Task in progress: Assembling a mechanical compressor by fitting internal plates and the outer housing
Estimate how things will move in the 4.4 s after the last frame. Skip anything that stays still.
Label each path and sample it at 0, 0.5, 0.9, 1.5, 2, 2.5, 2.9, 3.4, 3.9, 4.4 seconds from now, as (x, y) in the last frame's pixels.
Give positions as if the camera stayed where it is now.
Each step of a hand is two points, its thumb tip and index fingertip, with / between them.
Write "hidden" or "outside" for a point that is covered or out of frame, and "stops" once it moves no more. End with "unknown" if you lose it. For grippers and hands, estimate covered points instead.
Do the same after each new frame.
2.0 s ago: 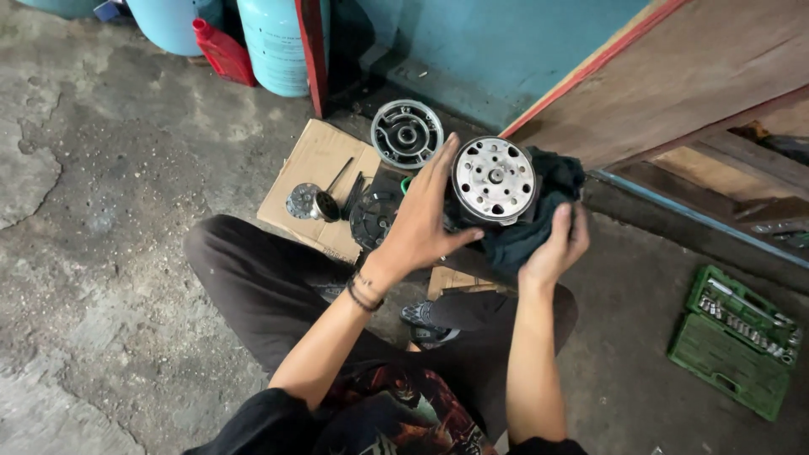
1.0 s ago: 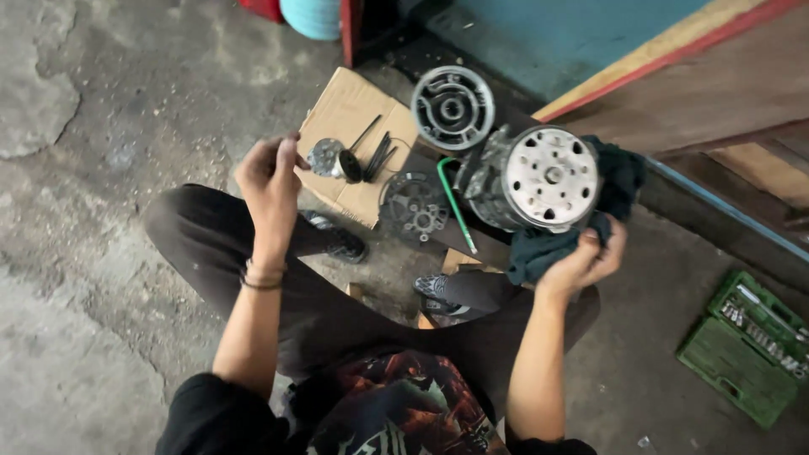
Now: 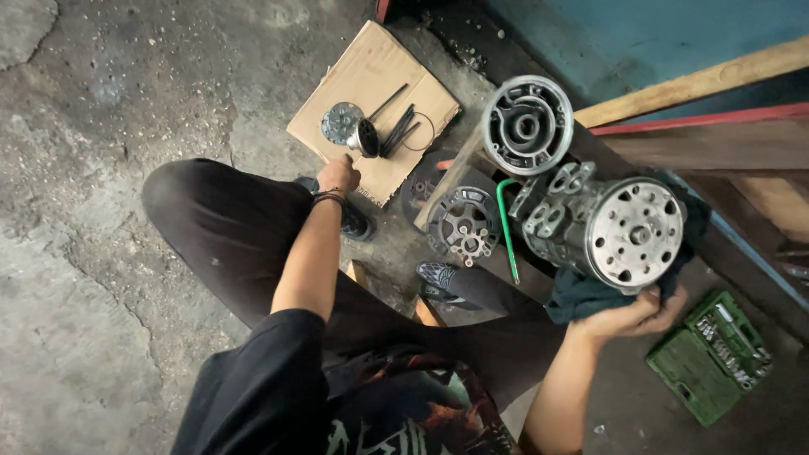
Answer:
small star-shaped metal valve plate: (470, 243) (470, 243) (470, 243) (470, 243) (470, 243) (470, 243) (470, 243) (470, 243) (480, 226) (556, 258)
metal cylindrical part with black round end: (363, 138) (363, 138) (373, 141) (359, 155) (354, 146) (365, 133) (376, 135) stops
left hand: (350, 171)/(348, 166) (374, 164)/(357, 156) (375, 151)/(359, 147) (353, 169)/(346, 160) (352, 162)/(341, 156) (348, 140)/(345, 135) (356, 64)/(365, 64) (489, 263)/(492, 226) (492, 229)/(490, 227) (567, 253)/(559, 254)
right hand: (650, 295)/(656, 273) (671, 313)/(695, 301) (674, 286)/(697, 273) (768, 265)/(784, 248) (672, 262)/(691, 247) (648, 260)/(668, 244) (644, 253)/(648, 233) (650, 261)/(665, 243) (660, 276)/(674, 258) (598, 299)/(616, 271)

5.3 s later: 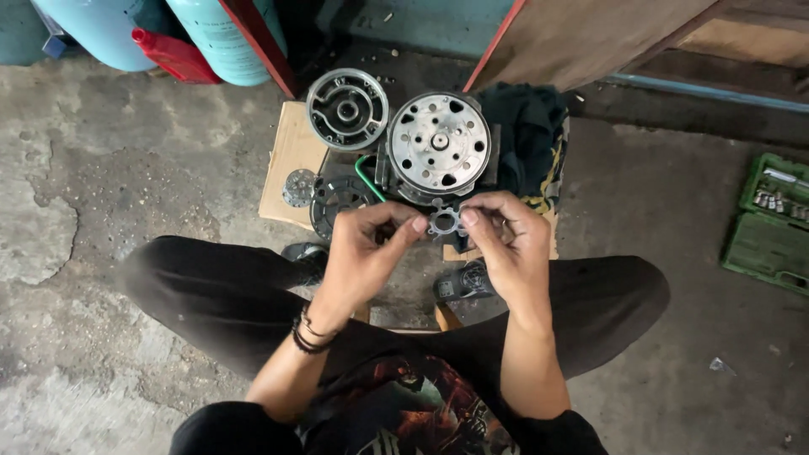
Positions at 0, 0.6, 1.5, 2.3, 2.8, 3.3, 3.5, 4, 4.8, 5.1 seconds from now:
small star-shaped metal valve plate: (444, 221) (436, 201) (444, 178) (434, 159) stops
left hand: (426, 221)/(425, 232) (415, 191)/(420, 204) (432, 177)/(432, 161) (436, 187)/(417, 145) (428, 172)/(422, 152) (426, 169)/(419, 149) (426, 169)/(422, 151) (429, 173)/(421, 155) (426, 178)/(417, 146) (430, 180)/(420, 152)
right hand: (466, 214)/(463, 211) (454, 202)/(448, 182) (458, 193)/(451, 200) (451, 172)/(453, 193) (447, 168)/(453, 191) (447, 167)/(455, 189) (448, 165)/(454, 186) (439, 172)/(437, 144) stops

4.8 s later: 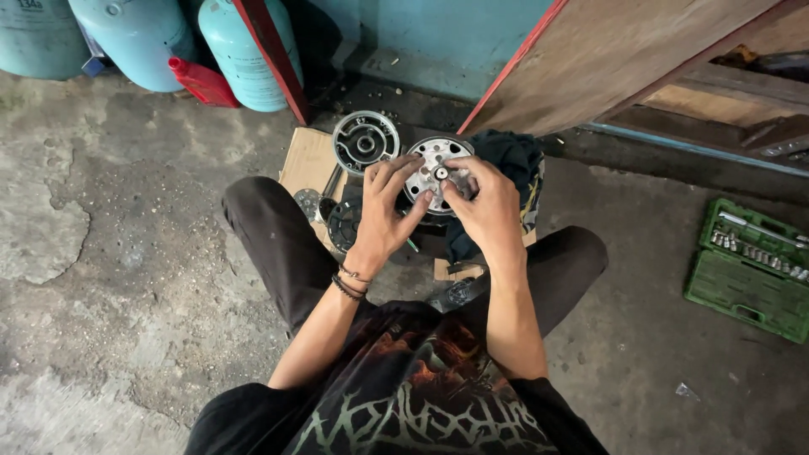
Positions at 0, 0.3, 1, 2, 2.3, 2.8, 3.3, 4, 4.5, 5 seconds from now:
black perforated round gasket plate: (345, 225) (345, 225) (345, 225) (353, 224) (354, 224) (359, 237) (411, 228) (420, 220) (435, 196) (442, 169)
left hand: (434, 191)/(428, 165) (438, 192)/(430, 170) (420, 194)/(418, 187) (337, 219)/(328, 212) (330, 226)/(330, 222) (329, 231)/(330, 236) (368, 226)/(377, 234) (378, 223)/(385, 221) (398, 215)/(395, 191) (409, 190)/(404, 168)
right hand: (445, 186)/(445, 165) (447, 186)/(445, 166) (447, 184)/(448, 171) (455, 180)/(462, 156) (486, 188)/(482, 172) (453, 230)/(447, 213) (453, 238)/(447, 235) (460, 235)/(455, 225) (469, 214)/(473, 195) (464, 205)/(481, 170)

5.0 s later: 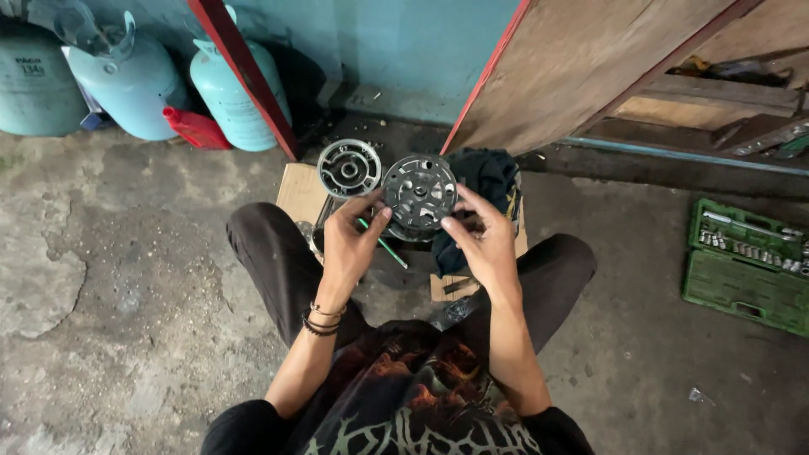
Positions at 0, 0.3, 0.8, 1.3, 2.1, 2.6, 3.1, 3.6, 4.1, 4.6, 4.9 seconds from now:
black perforated round gasket plate: (420, 191) (418, 192) (417, 194) (416, 193) (423, 196) (423, 213) (425, 200) (425, 200) (426, 191) stops
left hand: (390, 212)/(384, 192) (391, 211)/(386, 188) (393, 210)/(387, 191) (391, 211)/(387, 187) (388, 220)/(393, 215) (391, 223)/(388, 211) (410, 231)/(397, 223) (390, 213)/(388, 210) (396, 218)/(400, 220) (417, 231)/(383, 171) (419, 231)/(394, 174)
right hand: (445, 224)/(458, 189) (438, 222)/(456, 185) (434, 228)/(457, 188) (434, 227)/(458, 187) (445, 227)/(468, 179) (456, 232)/(468, 203) (451, 228)/(455, 205) (460, 220)/(464, 196) (454, 203)/(466, 176) (445, 191)/(447, 165) (445, 190)/(446, 165)

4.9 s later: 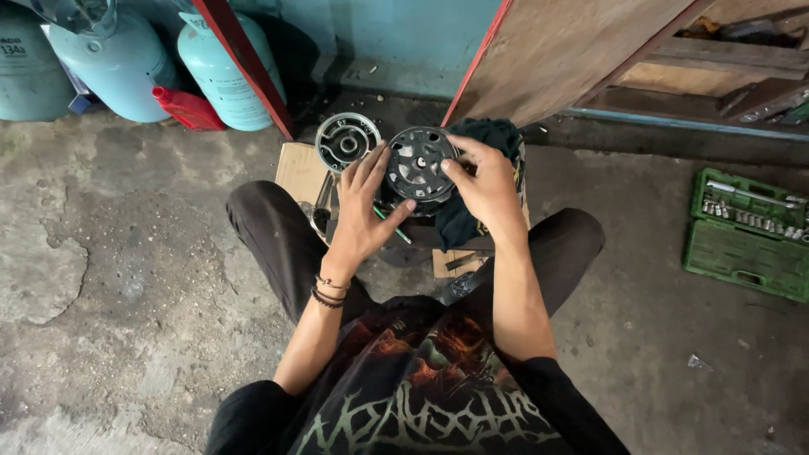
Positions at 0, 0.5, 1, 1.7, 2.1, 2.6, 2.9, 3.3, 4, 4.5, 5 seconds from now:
right hand: (445, 165)/(446, 140) (452, 155)/(451, 131) (448, 157)/(449, 136) (443, 164)/(450, 145) (445, 163)/(452, 147) (448, 165)/(454, 147) (447, 169)/(453, 155) (451, 172)/(453, 156) (458, 168)/(458, 154) (451, 173)/(455, 157) (461, 176)/(461, 160)

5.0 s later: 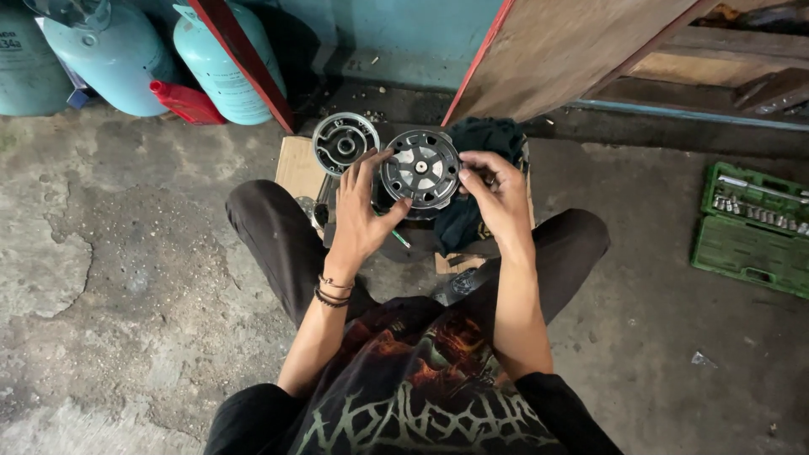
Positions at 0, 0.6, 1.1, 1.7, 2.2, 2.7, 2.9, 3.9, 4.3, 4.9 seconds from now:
left hand: (412, 205)/(392, 151) (410, 205)/(392, 150) (320, 174)/(319, 185) (306, 178)/(313, 189) (306, 152)/(298, 143) (313, 153)/(308, 140) (311, 151)/(308, 139) (314, 144)/(310, 131) (311, 149)/(305, 137) (316, 141)/(316, 141)
right hand: (462, 173)/(462, 157) (456, 169)/(459, 159) (489, 166)/(484, 168) (480, 177)/(480, 171) (479, 179)/(480, 176) (481, 180)/(482, 178) (484, 179)/(483, 178) (477, 180)/(476, 178) stops

